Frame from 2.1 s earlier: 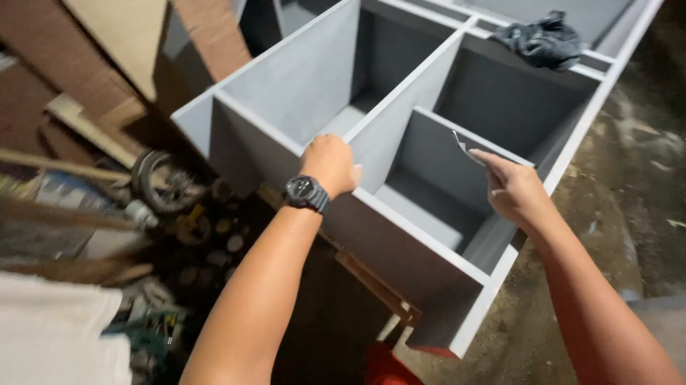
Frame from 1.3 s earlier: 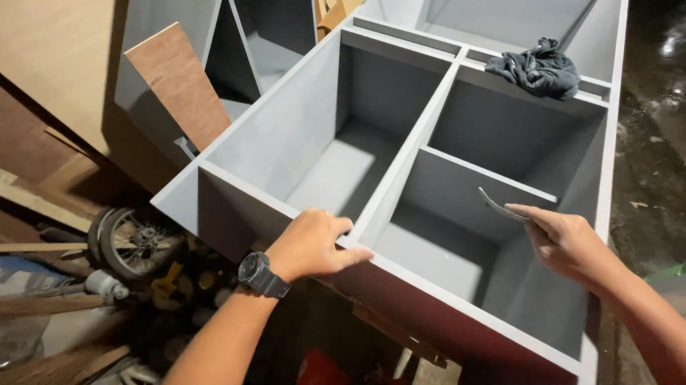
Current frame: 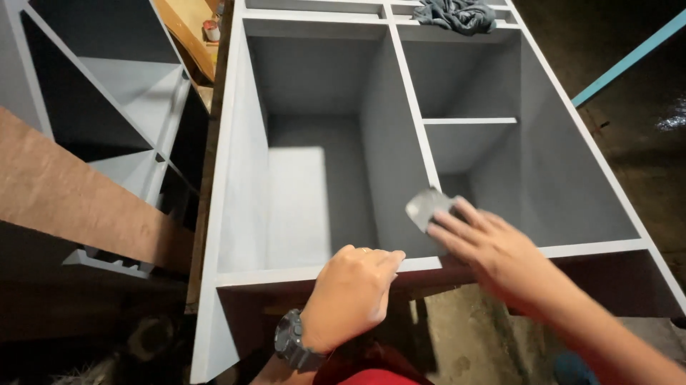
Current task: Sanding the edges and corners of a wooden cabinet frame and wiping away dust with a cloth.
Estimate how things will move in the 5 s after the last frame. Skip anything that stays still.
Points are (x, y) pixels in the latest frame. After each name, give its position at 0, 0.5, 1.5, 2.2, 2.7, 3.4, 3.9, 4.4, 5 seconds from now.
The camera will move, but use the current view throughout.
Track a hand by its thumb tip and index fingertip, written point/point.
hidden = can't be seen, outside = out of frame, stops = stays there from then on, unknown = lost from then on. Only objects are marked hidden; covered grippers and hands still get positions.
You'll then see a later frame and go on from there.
small gray piece of sandpaper: (431, 210) (435, 204) (410, 81) (437, 179) (437, 156) (433, 137) (444, 194) (453, 203) (469, 237)
left hand: (377, 275)/(386, 278) (371, 282)/(384, 274) (377, 282)/(393, 258) (385, 273)/(398, 254) stops
right hand: (479, 260)/(429, 228) (478, 257)/(433, 224) (438, 116)/(407, 95) (471, 233)/(430, 191) (460, 194)/(429, 169) (460, 174)/(424, 152) (472, 242)/(438, 209) (459, 249)/(445, 214) (479, 292)/(461, 254)

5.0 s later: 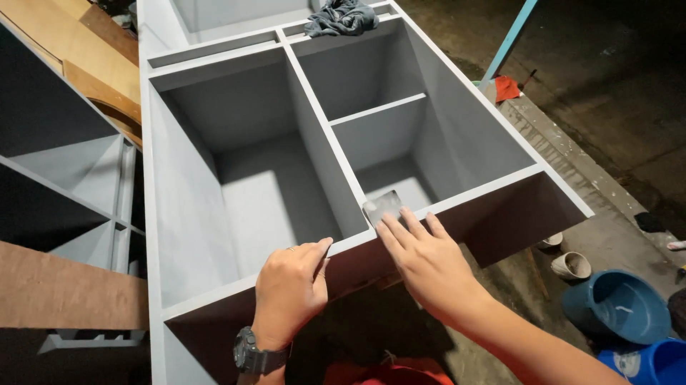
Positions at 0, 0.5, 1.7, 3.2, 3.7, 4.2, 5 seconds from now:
small gray piece of sandpaper: (384, 209) (375, 196) (415, 177) (298, 254) (208, 296) (156, 304) (145, 368)
left hand: (322, 263)/(330, 244) (321, 263)/(330, 245) (335, 267)/(334, 243) (261, 256)/(270, 255) (167, 320)/(183, 312) (163, 383)/(140, 365) outside
right hand: (407, 254)/(381, 225) (396, 236)/(373, 211) (433, 197)/(425, 169) (336, 278)/(320, 265) (224, 303)/(203, 303) (187, 302)/(163, 308) (169, 377)/(169, 367)

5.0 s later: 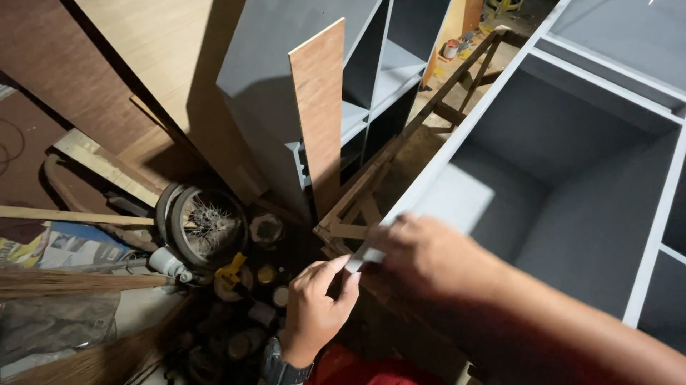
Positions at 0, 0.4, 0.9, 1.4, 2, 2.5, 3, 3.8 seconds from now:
small gray piece of sandpaper: (375, 245) (378, 239) (357, 269) (405, 205) (404, 194) (443, 144) (453, 128) (489, 86)
left hand: (354, 274)/(349, 257) (350, 278)/(350, 265) (353, 277)/(343, 274) (359, 278)/(356, 252) (377, 265)/(377, 231) (399, 266)/(385, 213) (390, 272)/(383, 215) (369, 225)/(382, 211)
right hand: (385, 270)/(380, 259) (392, 257)/(374, 239) (369, 290)/(356, 270) (409, 223)/(403, 199) (426, 215)/(418, 214) (448, 156)/(445, 162) (456, 137)/(451, 140) (497, 95)/(493, 98)

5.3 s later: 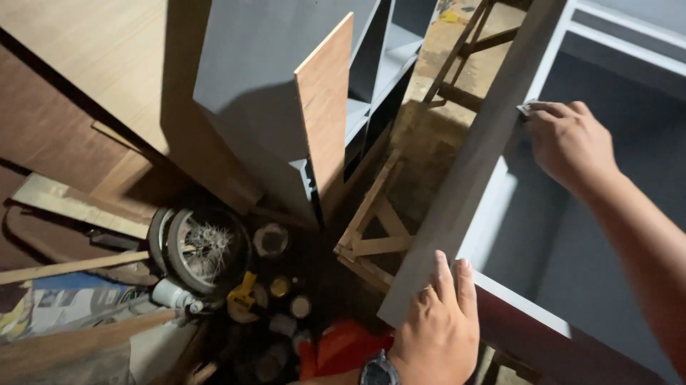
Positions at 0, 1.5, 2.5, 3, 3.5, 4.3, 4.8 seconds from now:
small gray piece of sandpaper: (528, 110) (546, 99) (557, 40) (569, 24) (569, 27) (570, 23) (573, 22)
left hand: (452, 304)/(461, 260) (483, 296)/(477, 282) (511, 174)/(515, 166) (509, 171)/(526, 163) (513, 174)/(529, 167) (511, 176)/(529, 171) (508, 182)/(529, 176)
right hand: (538, 130)/(529, 132) (540, 117)/(540, 112) (563, 57)/(552, 48) (568, 33)/(562, 34) (570, 42)/(558, 56) (574, 33)/(561, 39) (576, 40)/(562, 51)

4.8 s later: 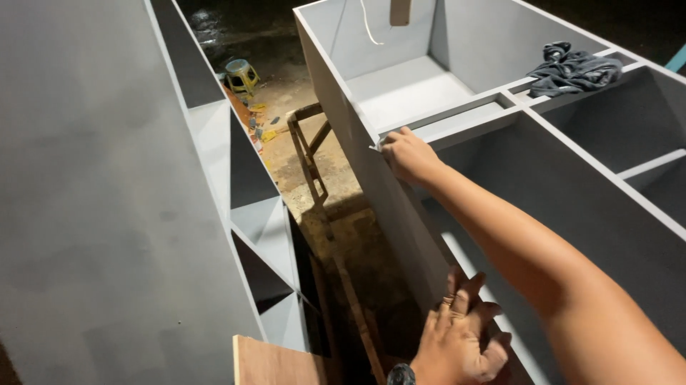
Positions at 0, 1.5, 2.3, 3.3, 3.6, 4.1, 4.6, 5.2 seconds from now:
small gray piece of sandpaper: (377, 145) (376, 152) (356, 122) (382, 162) (357, 124) (382, 163) stops
left hand: (502, 344)/(502, 312) (502, 345)/(495, 318) (485, 317)/(491, 314) (504, 343)/(496, 320) (490, 320)/(493, 312) (505, 341)/(495, 318) (500, 339)/(491, 316) (496, 338)/(487, 320)
right hand: (393, 155)/(390, 164) (398, 157)/(382, 160) (374, 127)/(370, 134) (398, 167)/(385, 166) (373, 129)/(370, 135) (401, 169)/(393, 171) (396, 166)/(398, 169) (399, 169)/(395, 175)

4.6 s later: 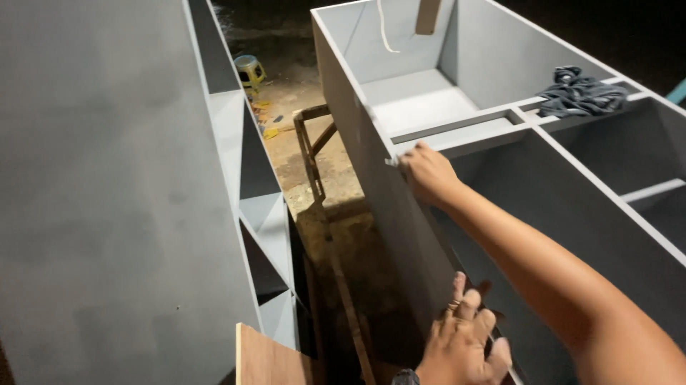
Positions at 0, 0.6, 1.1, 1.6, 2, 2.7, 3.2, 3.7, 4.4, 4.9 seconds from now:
small gray piece of sandpaper: (393, 161) (393, 165) (392, 161) (389, 152) (397, 166) (452, 99) (426, 103) (401, 143) (396, 147) (387, 140)
left hand: (504, 347)/(495, 324) (499, 345)/(490, 328) (504, 344)/(500, 329) (504, 341)/(502, 329) (506, 346)/(499, 324) (503, 353)/(507, 324) (514, 349)/(510, 329) (509, 340)/(504, 329) (513, 354)/(505, 326) (514, 349)/(502, 335)
right hand: (407, 171)/(409, 174) (411, 175)/(406, 180) (411, 166)/(408, 176) (403, 159)/(402, 169) (416, 174)/(404, 176) (458, 120)/(455, 94) (432, 109)/(416, 100) (415, 142)/(402, 138) (399, 153)/(391, 138) (404, 150)/(392, 138)

